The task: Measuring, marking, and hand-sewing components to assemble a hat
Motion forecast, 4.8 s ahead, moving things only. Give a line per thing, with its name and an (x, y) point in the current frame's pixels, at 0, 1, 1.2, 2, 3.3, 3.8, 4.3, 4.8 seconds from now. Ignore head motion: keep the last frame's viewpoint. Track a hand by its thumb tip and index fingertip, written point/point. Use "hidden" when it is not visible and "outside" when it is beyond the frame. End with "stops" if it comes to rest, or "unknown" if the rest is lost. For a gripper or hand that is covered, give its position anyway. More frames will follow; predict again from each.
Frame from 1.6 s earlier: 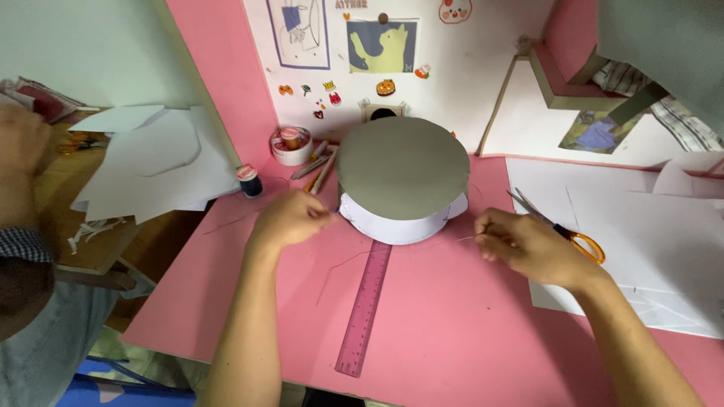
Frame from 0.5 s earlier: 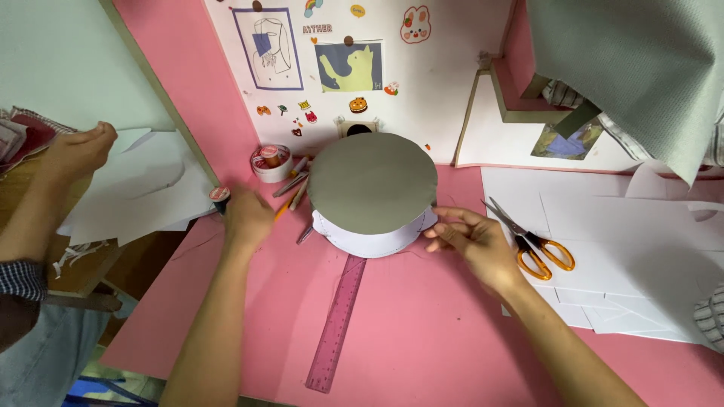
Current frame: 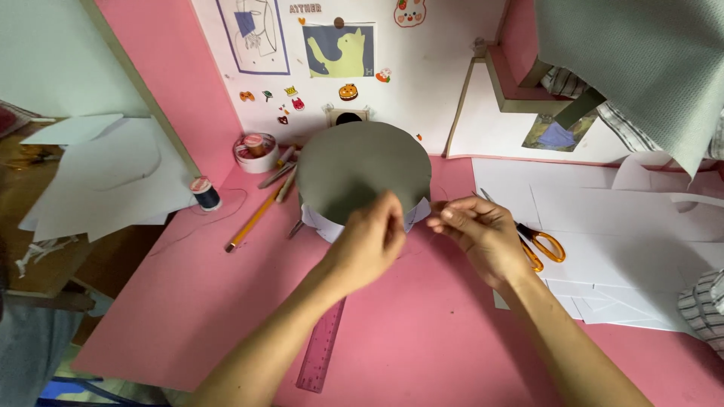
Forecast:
sewing needle: (430, 214) (407, 225) (408, 220) (414, 219) (414, 221) (416, 222) (420, 232) (424, 234)
thin brown thread: (416, 246) (397, 259) (413, 264) (414, 261) (409, 258) (408, 260) (435, 256) (432, 265)
left hand: (401, 228)/(399, 224) (404, 219)/(402, 209) (398, 215)/(393, 210) (404, 219)/(392, 216) (404, 221)/(393, 218) (411, 223)/(400, 221) (412, 237)/(407, 233) (411, 236)/(407, 231)
right hand: (443, 212)/(445, 209) (419, 222)/(418, 221) (415, 229)/(413, 227) (417, 228)/(415, 228) (420, 229)/(414, 228) (422, 225)/(418, 224) (431, 218)/(429, 219) (432, 231)/(431, 217)

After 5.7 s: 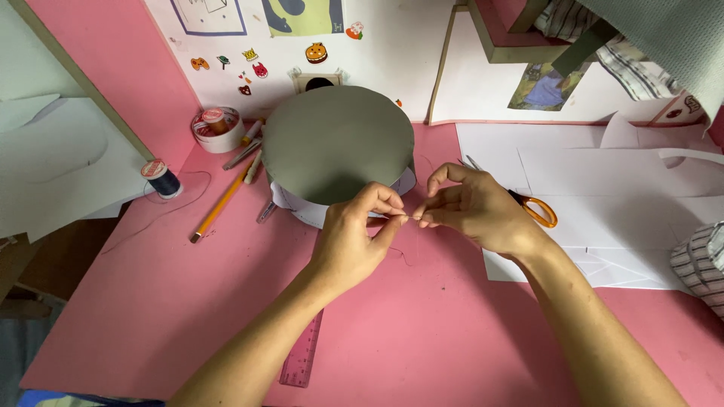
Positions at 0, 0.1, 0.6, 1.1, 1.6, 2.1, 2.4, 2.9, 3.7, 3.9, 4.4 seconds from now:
sewing needle: (408, 217) (409, 218) (411, 219) (411, 219) (406, 215) (412, 209) (423, 246) (410, 268) stops
thin brown thread: (402, 251) (403, 251) (401, 249) (398, 247) (399, 244) (392, 204) (357, 238) (361, 232) (352, 237) (347, 244) (348, 280)
left hand: (400, 217)/(399, 207) (401, 218)/(399, 208) (399, 221)/(399, 209) (398, 219)/(400, 210) (395, 216)/(399, 209) (373, 197)/(378, 195) (315, 270)/(312, 253) (332, 264)/(327, 263) (342, 266)/(336, 270) (336, 271)/(329, 263) (365, 267)/(344, 267)
right hand: (426, 220)/(424, 202) (427, 219)/(425, 199) (430, 213)/(442, 203) (425, 208)/(411, 201) (410, 225)/(410, 220) (427, 217)/(430, 214) (427, 247)/(431, 243) (408, 216)/(399, 196) (382, 240)/(366, 217) (372, 248)/(359, 229) (383, 220)/(369, 197)

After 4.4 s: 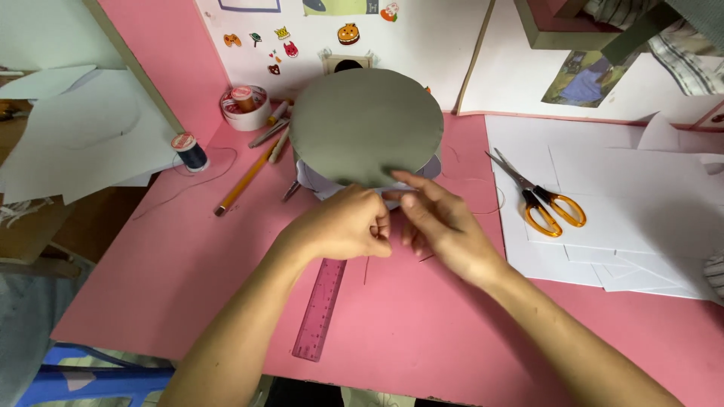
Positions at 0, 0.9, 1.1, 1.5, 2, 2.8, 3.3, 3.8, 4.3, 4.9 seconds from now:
thin brown thread: (369, 260) (396, 237) (382, 251) (382, 233) (400, 212) (424, 186) (416, 208) (427, 198) (422, 199) (424, 209)
left hand: (387, 249)/(366, 247) (387, 251)/(373, 257) (389, 243)/(375, 246) (376, 234)/(373, 236) (375, 214)/(380, 220) (412, 177)/(420, 164) (405, 175)/(408, 170) (413, 178)/(422, 176) (420, 175)/(424, 174) (422, 185)/(431, 177)
right hand: (409, 202)/(395, 179) (404, 242)/(383, 206) (396, 252)/(382, 205) (398, 244)/(375, 211) (430, 217)/(418, 202) (429, 185)/(420, 188) (430, 187)/(422, 188) (443, 175)/(429, 172) (424, 186)/(414, 177) (429, 187)/(418, 187)

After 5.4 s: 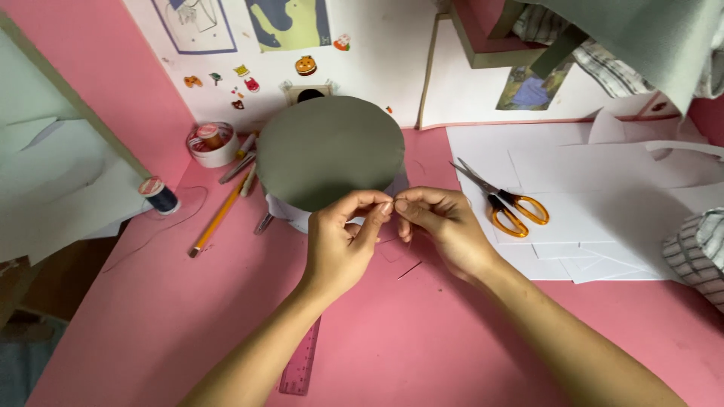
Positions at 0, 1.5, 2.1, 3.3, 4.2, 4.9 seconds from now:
thin brown thread: (393, 226) (387, 229) (385, 233) (390, 240) (390, 231) (391, 231)
left hand: (385, 205)/(391, 200) (383, 208)/(382, 199) (369, 198)/(382, 180) (383, 216)/(391, 216) (384, 215)/(383, 218) (380, 210)/(385, 209)
right hand: (397, 204)/(387, 205) (386, 206)/(382, 206) (395, 213)/(389, 216) (398, 229)/(391, 234) (399, 210)/(391, 210) (395, 210)/(389, 211)

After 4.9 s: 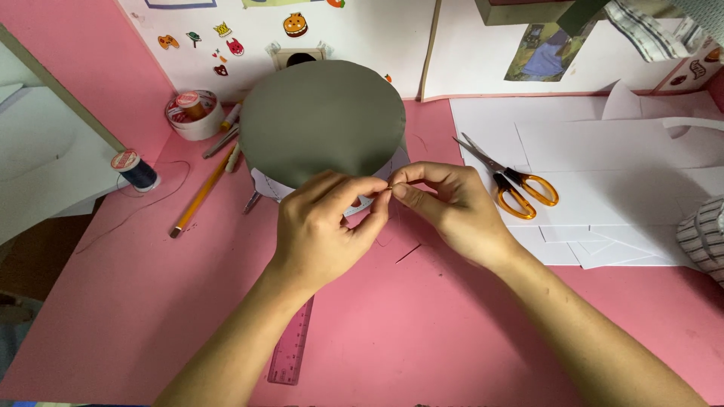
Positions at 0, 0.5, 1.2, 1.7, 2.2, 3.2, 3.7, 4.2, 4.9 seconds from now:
thin brown thread: (390, 211) (389, 216) (390, 216) (393, 202) (398, 202) (390, 200) (384, 193) stops
left hand: (379, 187)/(384, 186) (373, 189)/(380, 191) (374, 196)/(382, 179) (404, 210)/(404, 218) (400, 202)/(391, 191) (374, 196)/(383, 194) (367, 190)/(368, 192) (382, 193)/(379, 187) (369, 194)/(375, 185)
right hand: (395, 187)/(388, 189) (381, 198)/(377, 192) (389, 197)/(385, 185) (394, 195)/(389, 186) (400, 186)/(396, 177) (395, 200)/(388, 194) stops

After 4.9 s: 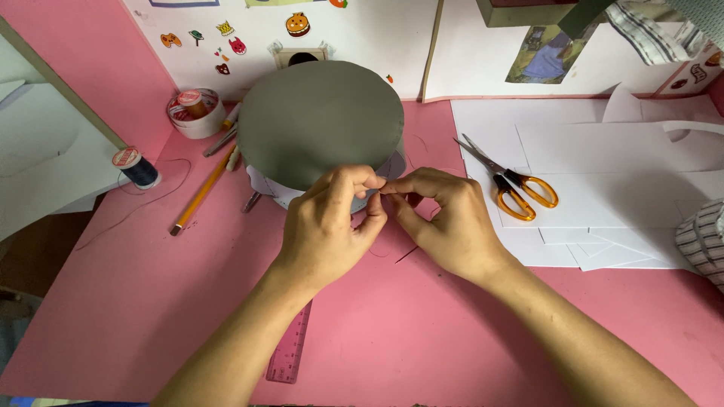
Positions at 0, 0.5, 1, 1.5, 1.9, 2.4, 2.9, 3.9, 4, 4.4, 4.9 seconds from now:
thin brown thread: (384, 198) (389, 212) (389, 201) (389, 215) (390, 215) (383, 215) (378, 224) (382, 217) (382, 221) (378, 226) (383, 219)
left hand: (369, 193)/(375, 185) (366, 188)/(368, 179) (377, 187)/(365, 177) (366, 180)/(370, 170) (379, 187)/(376, 179) (373, 187)/(359, 195) (349, 176)/(320, 165) (344, 173)/(353, 156) (370, 188)/(380, 169) (377, 184)/(382, 181) (360, 168)/(366, 153)
right hand: (395, 199)/(380, 191) (397, 192)/(385, 180) (395, 198)/(387, 171) (389, 192)/(381, 184) (387, 198)/(373, 184) (393, 196)/(374, 186) (400, 189)/(384, 185) (404, 181)/(387, 185) (404, 181)/(386, 184) (385, 203)/(369, 210) (517, 198)/(508, 169)

